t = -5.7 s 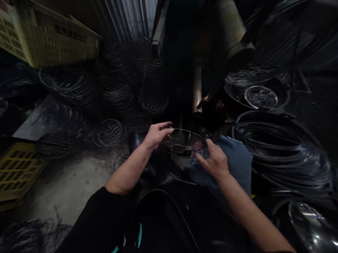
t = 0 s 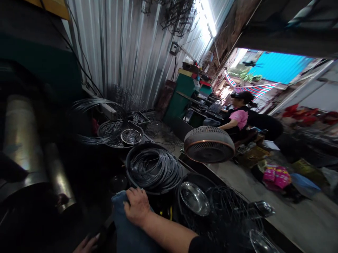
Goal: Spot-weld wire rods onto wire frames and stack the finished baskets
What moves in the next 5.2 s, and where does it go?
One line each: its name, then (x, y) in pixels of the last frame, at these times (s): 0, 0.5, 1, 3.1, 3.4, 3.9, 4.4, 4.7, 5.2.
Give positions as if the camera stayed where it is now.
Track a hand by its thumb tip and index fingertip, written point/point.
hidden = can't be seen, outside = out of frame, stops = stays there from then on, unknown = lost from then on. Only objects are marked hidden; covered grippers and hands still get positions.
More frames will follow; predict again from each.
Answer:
right hand: (124, 205)/(125, 198) (124, 204)/(126, 197) (125, 204)/(126, 197) (132, 208)/(123, 203) (130, 210)/(122, 206) (124, 212)/(116, 207) (120, 214)/(114, 209) (117, 217)/(116, 214) (118, 216)/(119, 211)

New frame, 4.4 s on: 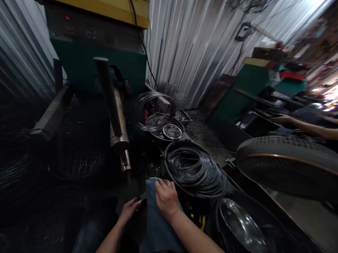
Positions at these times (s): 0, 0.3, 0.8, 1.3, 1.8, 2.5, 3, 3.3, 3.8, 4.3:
left hand: (142, 199)/(140, 197) (136, 200)/(136, 199) (136, 198)/(137, 197) (135, 199)/(135, 197) (134, 198)/(135, 197) (132, 199)/(132, 199) (135, 197)/(135, 197) (136, 198)/(135, 197) (139, 197)/(140, 196) (139, 198)/(138, 198)
right hand: (159, 188)/(154, 182) (156, 189)/(156, 186) (157, 189)/(158, 186) (158, 189)/(159, 186) (190, 178)/(190, 169) (179, 179)/(183, 169) (167, 183)/(169, 175) (167, 183)/(168, 175) stops

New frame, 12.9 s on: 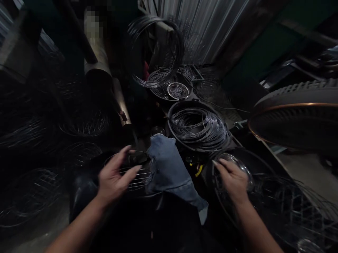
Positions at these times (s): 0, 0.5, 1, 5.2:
round wire basket: (132, 171) (137, 178) (137, 178) hidden
thin wire ring: hidden (182, 153) (165, 144) hidden
left hand: (139, 166)/(130, 146) (177, 155)/(174, 145) (145, 154)/(141, 141) unknown
right hand: (216, 163)/(215, 161) (200, 155)/(203, 145) (189, 139)/(185, 135) unknown

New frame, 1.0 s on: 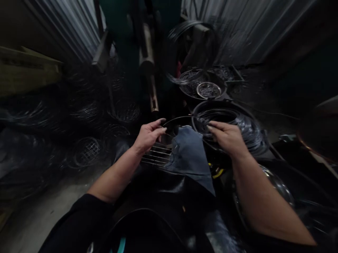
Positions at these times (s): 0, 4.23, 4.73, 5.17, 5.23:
round wire basket: (157, 153) hidden hidden (148, 127) (148, 123)
thin wire ring: (185, 126) hidden hidden (146, 119) (147, 116)

